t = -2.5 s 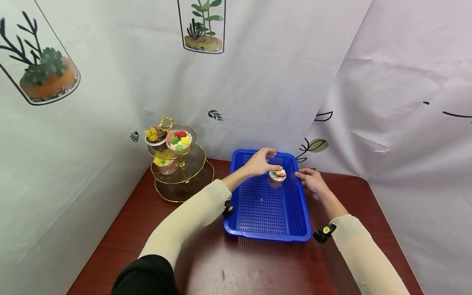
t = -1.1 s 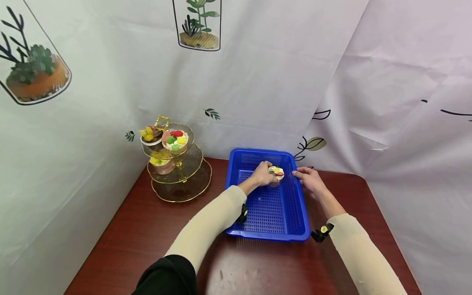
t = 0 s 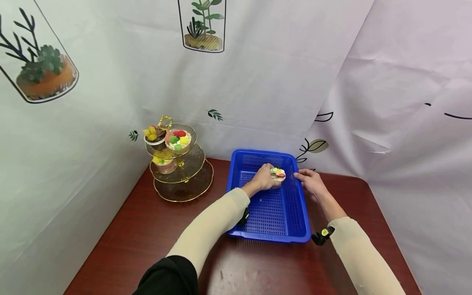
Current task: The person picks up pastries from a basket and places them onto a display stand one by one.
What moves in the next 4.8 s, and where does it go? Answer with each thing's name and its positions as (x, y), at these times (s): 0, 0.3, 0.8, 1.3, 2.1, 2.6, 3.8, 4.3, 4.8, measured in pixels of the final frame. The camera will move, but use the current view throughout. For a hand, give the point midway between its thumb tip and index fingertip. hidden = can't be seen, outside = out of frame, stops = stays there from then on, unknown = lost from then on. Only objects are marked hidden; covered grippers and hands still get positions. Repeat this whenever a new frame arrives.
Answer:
pink cupcake with white cream and fruit topping: (277, 176) (278, 177) (278, 174) (276, 163) (281, 165) (277, 168) (256, 167) (243, 167) (227, 168)
left hand: (275, 177) (276, 177) (276, 174) (274, 163) (279, 165) (276, 168) (255, 168) (242, 167) (225, 169)

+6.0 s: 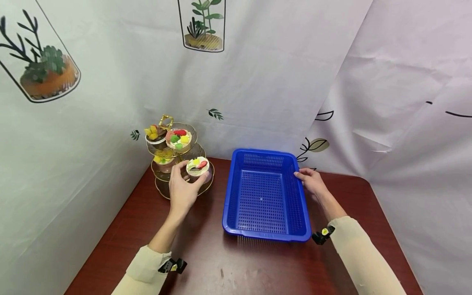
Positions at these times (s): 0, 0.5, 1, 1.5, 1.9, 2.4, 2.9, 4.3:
pink cupcake with white cream and fruit topping: (198, 168) (193, 167) (187, 164) (185, 163) (184, 163) stops
left hand: (193, 169) (187, 167) (181, 164) (179, 163) (178, 163) (177, 162) (176, 163) (171, 172)

